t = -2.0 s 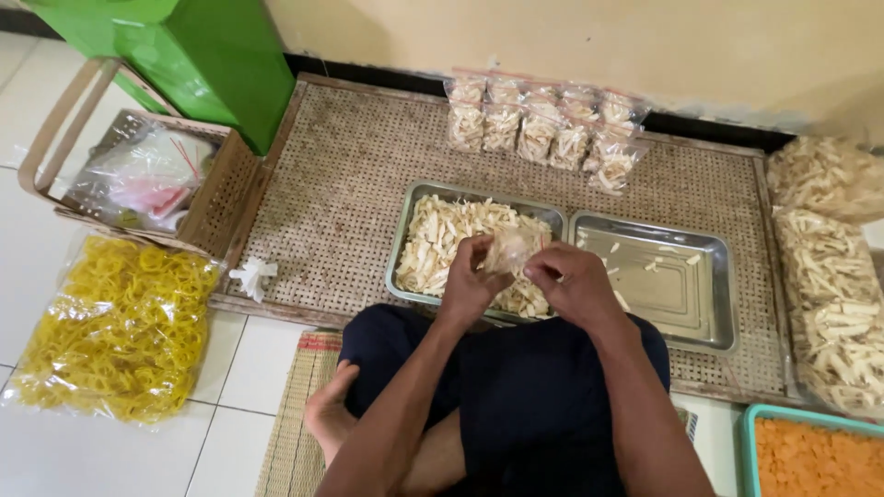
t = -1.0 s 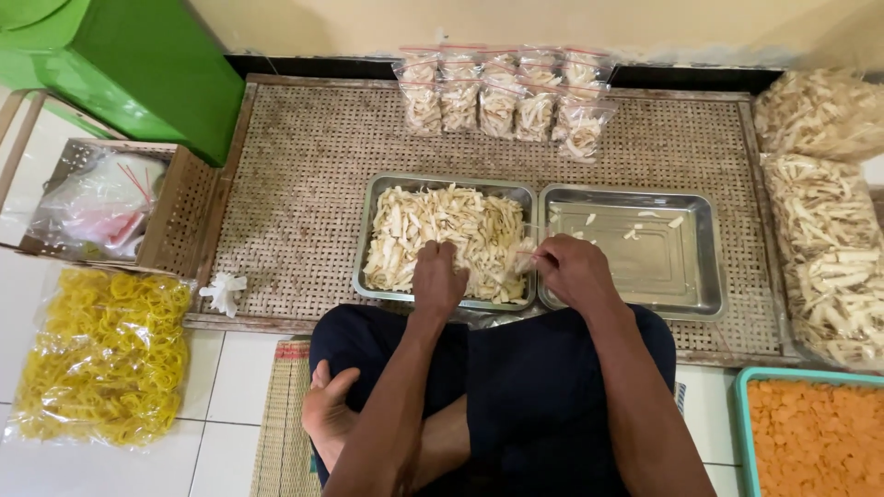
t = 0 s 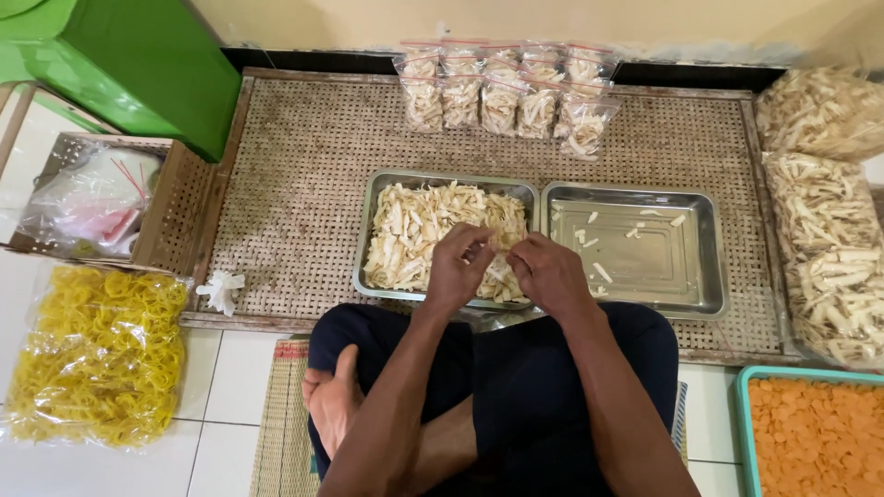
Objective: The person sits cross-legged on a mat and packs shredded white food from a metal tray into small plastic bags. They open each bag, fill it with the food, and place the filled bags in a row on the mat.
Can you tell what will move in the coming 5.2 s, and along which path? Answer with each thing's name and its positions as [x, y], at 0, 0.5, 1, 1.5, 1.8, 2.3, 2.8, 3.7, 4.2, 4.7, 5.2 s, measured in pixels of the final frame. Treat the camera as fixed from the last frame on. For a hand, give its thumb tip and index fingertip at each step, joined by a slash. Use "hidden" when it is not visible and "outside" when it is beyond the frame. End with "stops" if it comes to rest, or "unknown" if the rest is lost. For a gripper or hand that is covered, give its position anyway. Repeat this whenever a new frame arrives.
small clear zip bag: [503, 254] [514, 258] [519, 257] [513, 262] [508, 259] [518, 264] stops
left hand: [497, 246]/[498, 231] [454, 266]/[450, 257] [452, 267]/[448, 263] [467, 244]/[465, 245] [507, 241]/[506, 236] [462, 281]/[469, 255] [468, 279]/[467, 269] [498, 234]/[501, 234] [466, 268]/[475, 256] [463, 275]/[461, 271] [477, 251]/[477, 245]
right hand: [509, 257]/[513, 262] [525, 254]/[527, 256] [527, 258]/[531, 263] [523, 261]/[529, 265] [517, 261]/[522, 266] [525, 259]/[530, 263] [526, 261]/[532, 266] [521, 265]/[526, 267] [526, 261]/[531, 265] stops

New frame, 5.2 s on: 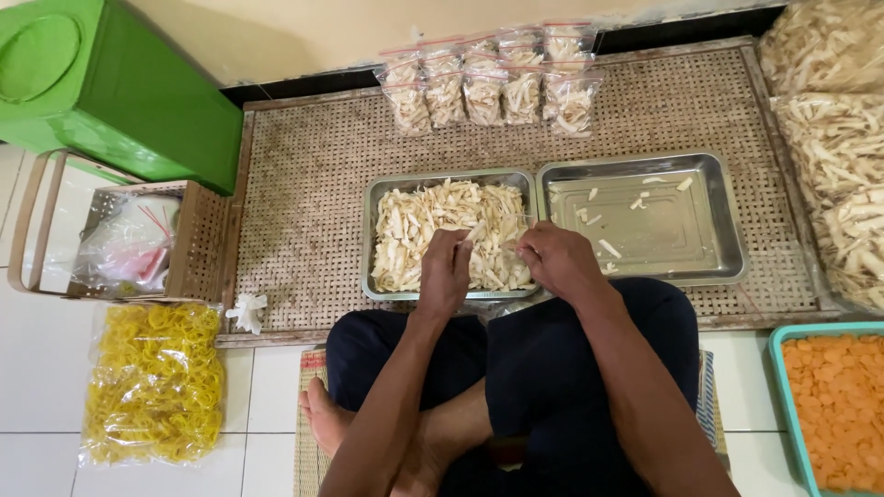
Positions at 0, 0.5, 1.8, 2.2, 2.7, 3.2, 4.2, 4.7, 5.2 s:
small clear zip bag: [511, 254] [509, 249] [518, 260] [508, 261] [516, 258] [518, 256] [512, 250] [506, 250] [491, 248]
left hand: [469, 242]/[469, 235] [507, 241]/[505, 239] [453, 264]/[452, 261] [487, 237]/[488, 232] [463, 249]/[464, 234] [471, 268]/[468, 264] [511, 236]/[508, 226] [515, 279]/[511, 239] [498, 266]/[489, 231]
right hand: [520, 249]/[529, 255] [515, 251]/[521, 257] [524, 253]/[531, 255] [519, 253]/[527, 258] [524, 249]/[532, 253] [527, 249]/[534, 255] [521, 249]/[526, 253] [513, 258]/[517, 255] [500, 262]/[499, 262]

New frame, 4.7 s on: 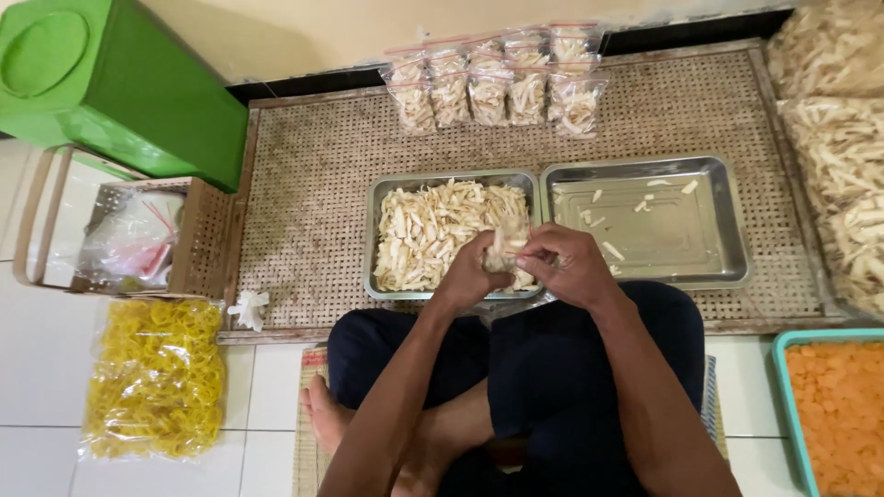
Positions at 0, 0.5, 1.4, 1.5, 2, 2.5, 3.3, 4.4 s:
left hand: [517, 281]/[514, 241] [500, 268]/[491, 233] [434, 262]/[431, 264] [429, 266]/[428, 262] [425, 252]/[426, 246] [490, 239]/[489, 231] [448, 276]/[451, 269] [403, 266]/[403, 264]
right hand: [516, 260]/[519, 257] [502, 265]/[501, 264] [517, 256]/[520, 255] [517, 257]/[519, 256] [517, 259]/[520, 259] stops

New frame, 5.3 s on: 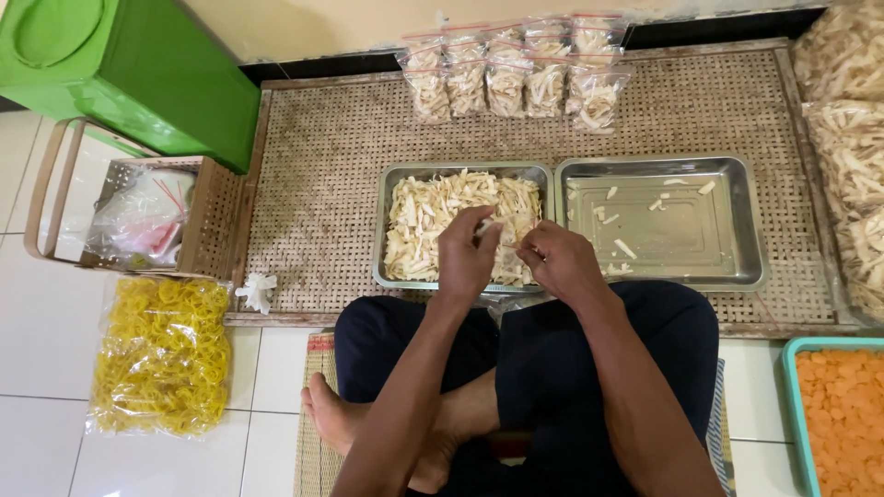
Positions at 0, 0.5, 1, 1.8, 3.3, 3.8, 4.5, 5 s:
left hand: [500, 223]/[494, 207] [520, 221]/[518, 207] [513, 228]/[513, 225] [512, 230]/[509, 220] [521, 278]/[511, 246] [516, 269]/[518, 247] [506, 262]/[507, 249] [494, 250]/[495, 253]
right hand: [520, 253]/[525, 254] [523, 252]/[529, 253] [525, 247]/[530, 250] [521, 246]/[525, 250] [507, 259]/[515, 259] [512, 257]/[515, 232] [514, 260]/[518, 259] [520, 252]/[518, 237]

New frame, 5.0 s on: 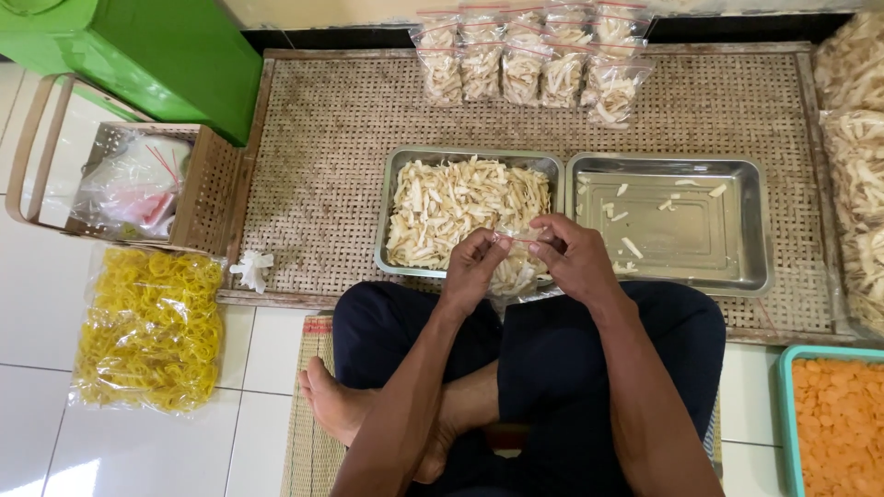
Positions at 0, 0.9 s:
right hand: [531, 244]/[531, 229] [530, 249]/[529, 250]

